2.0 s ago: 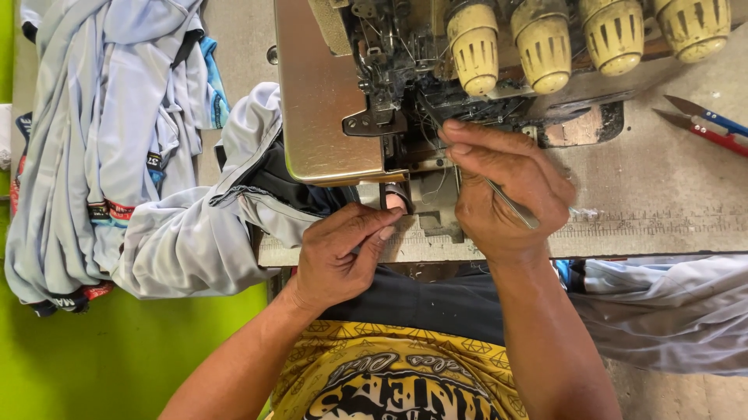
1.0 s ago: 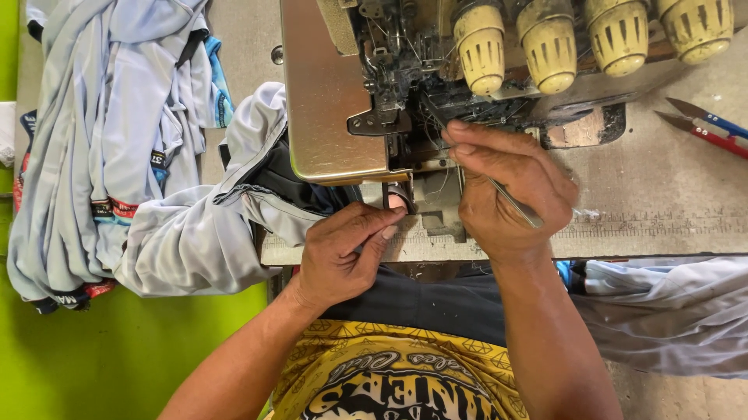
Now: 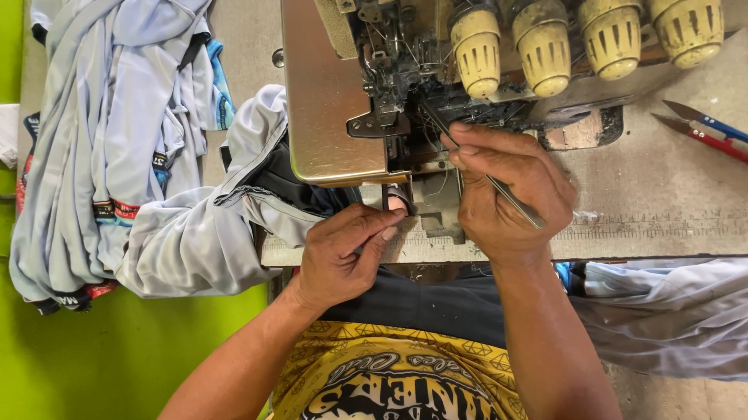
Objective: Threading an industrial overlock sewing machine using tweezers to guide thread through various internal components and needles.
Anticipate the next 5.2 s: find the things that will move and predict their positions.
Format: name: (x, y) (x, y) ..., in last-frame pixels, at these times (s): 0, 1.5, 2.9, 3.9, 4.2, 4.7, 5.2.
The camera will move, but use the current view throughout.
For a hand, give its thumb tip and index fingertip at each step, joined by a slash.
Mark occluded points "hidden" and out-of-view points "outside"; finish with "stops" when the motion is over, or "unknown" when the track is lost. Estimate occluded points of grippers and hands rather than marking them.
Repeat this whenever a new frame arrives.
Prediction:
curved metal tweezers: (480, 165) (511, 170) (430, 136) (527, 299) (599, 257) (566, 169) (492, 148)
thin white thread: (432, 184) (428, 169) hidden (410, 181) (404, 194) (394, 196) (386, 195)
left hand: (390, 229)/(399, 212) (387, 230)/(398, 212) (377, 238)/(391, 221) (456, 292)/(455, 292) (438, 316)/(443, 302) (414, 303)/(423, 292) (402, 295)/(413, 287)
right hand: (469, 142)/(466, 156) (479, 155)/(494, 151) (435, 90)/(422, 101) (483, 290)/(482, 287) (563, 220)/(530, 226) (569, 167)/(558, 165) (486, 155)/(479, 137)

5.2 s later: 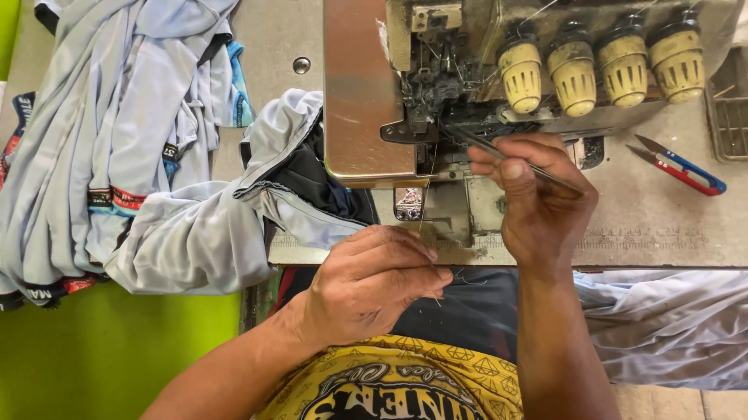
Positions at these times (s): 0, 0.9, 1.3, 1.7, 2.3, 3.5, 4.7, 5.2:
curved metal tweezers: (512, 160) (663, 230) (702, 243) (649, 199) (507, 202) (497, 157) (496, 158) (502, 162)
thin white thread: (425, 192) (465, 210) (479, 187) (467, 178) (446, 198) (429, 205) stops
left hand: (438, 283)/(447, 276) (529, 368)/(552, 383) (552, 312)/(567, 304) (516, 298)/(530, 297) (432, 317)/(445, 314) (396, 312)/(404, 314) stops
right hand: (510, 164)/(499, 150) (698, 246)/(661, 213) (733, 285)/(704, 242) (671, 265)/(611, 217) (526, 223)/(495, 209) (500, 162)/(488, 145) (498, 157)/(478, 148) (503, 165)/(494, 143)

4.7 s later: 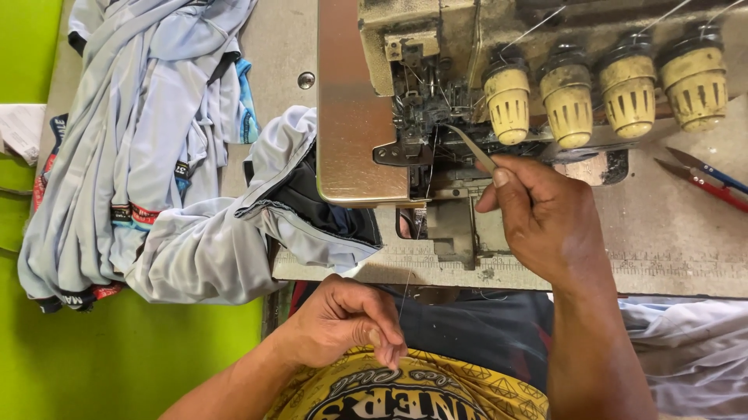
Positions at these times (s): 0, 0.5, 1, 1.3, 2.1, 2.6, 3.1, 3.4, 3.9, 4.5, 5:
curved metal tweezers: (498, 175) (504, 180) (504, 177) (523, 205) (510, 180) (514, 208) (510, 195) (498, 188) (497, 181) (495, 177) (537, 239)
left hand: (384, 338)/(397, 342) (384, 335)/(395, 338) (380, 334)/(393, 336) (380, 332)/(391, 332) (377, 332)/(389, 332) (373, 328)/(384, 328) (373, 322)/(384, 322) (374, 318)/(385, 318) stops
right hand: (498, 175)/(480, 164) (504, 184)/(495, 159) (500, 179)/(493, 158) (527, 208)/(508, 194) (498, 179)/(497, 154) (523, 204)/(505, 209) (510, 198)/(499, 165) (481, 178)/(479, 155) (483, 176)/(475, 149) (480, 165)/(472, 144) (513, 236)/(506, 220)

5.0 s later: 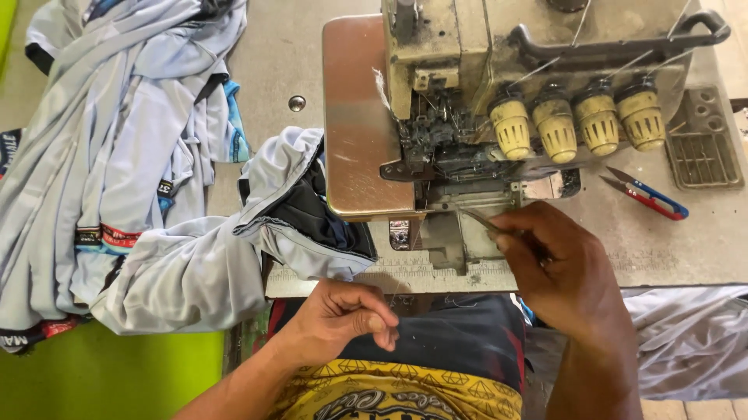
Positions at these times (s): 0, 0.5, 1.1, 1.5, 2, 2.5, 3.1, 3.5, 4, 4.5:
curved metal tweezers: (524, 241) (545, 263) (479, 199) (476, 197) (484, 195) (503, 216) (455, 213) (459, 211) (478, 216) (463, 182)
thin white thread: (415, 239) (423, 234) (423, 226) (424, 226) (424, 225) (425, 221) (424, 222) (423, 220) (423, 224) (437, 256)
left hand: (385, 321)/(396, 322) (402, 296)/(418, 296) (413, 316)/(427, 316) (408, 312)/(423, 315) (408, 314)/(422, 313) (415, 317)/(427, 316) (411, 315)/(419, 315) (404, 314)/(417, 314) (416, 325)/(429, 326) (451, 338)/(463, 342)
right hand: (503, 240)/(495, 226) (520, 256)/(507, 236) (464, 189)/(466, 168) (460, 180)/(461, 162) (473, 184)/(470, 174) (483, 214)/(476, 188) (448, 188)/(442, 181) (448, 186)/(444, 183) (463, 199)/(465, 197) (434, 174)/(438, 189)

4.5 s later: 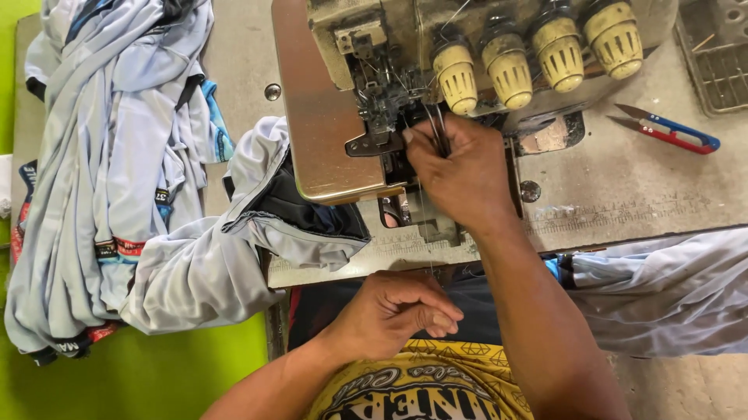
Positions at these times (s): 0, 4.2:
thin white thread: (423, 228) (426, 168)
left hand: (444, 310)/(459, 314) (475, 209)/(485, 198)
right hand: (412, 142)/(416, 157) (599, 253)/(559, 200)

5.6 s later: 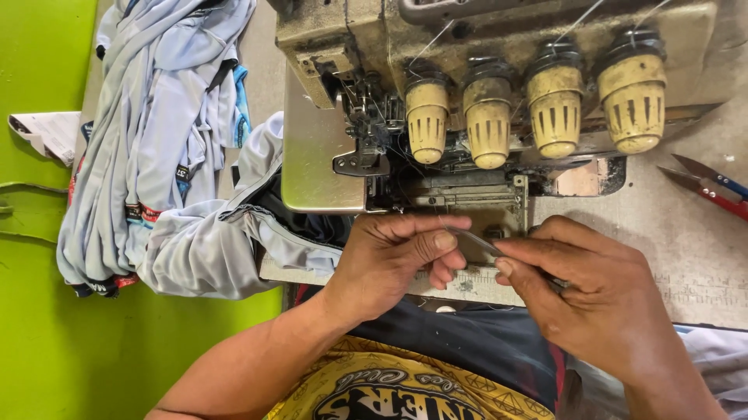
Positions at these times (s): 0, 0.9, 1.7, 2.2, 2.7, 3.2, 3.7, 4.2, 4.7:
curved metal tweezers: (526, 266) (539, 251) (596, 301) (546, 321) (540, 281) (541, 282) (529, 324) (545, 330) (501, 317)
thin white thread: (407, 201) (401, 189) (418, 223) (428, 222) (406, 215) (417, 203) (425, 213) (423, 199) (438, 215)
left hand: (450, 242)/(467, 222) (452, 238)/(462, 203) (464, 324)/(457, 297) (451, 302)/(451, 296) (457, 287)/(454, 289) (459, 282)/(460, 284) (441, 260)/(439, 255) (450, 284)/(449, 279) (452, 257)/(449, 257)
right hand: (500, 267)/(495, 245) (512, 246)/(508, 223) (589, 303)/(589, 269) (541, 323)/(532, 309) (525, 274)/(522, 275) (512, 275)/(509, 280) (522, 322)/(501, 326) (548, 316)/(519, 302) (497, 309)/(474, 300)

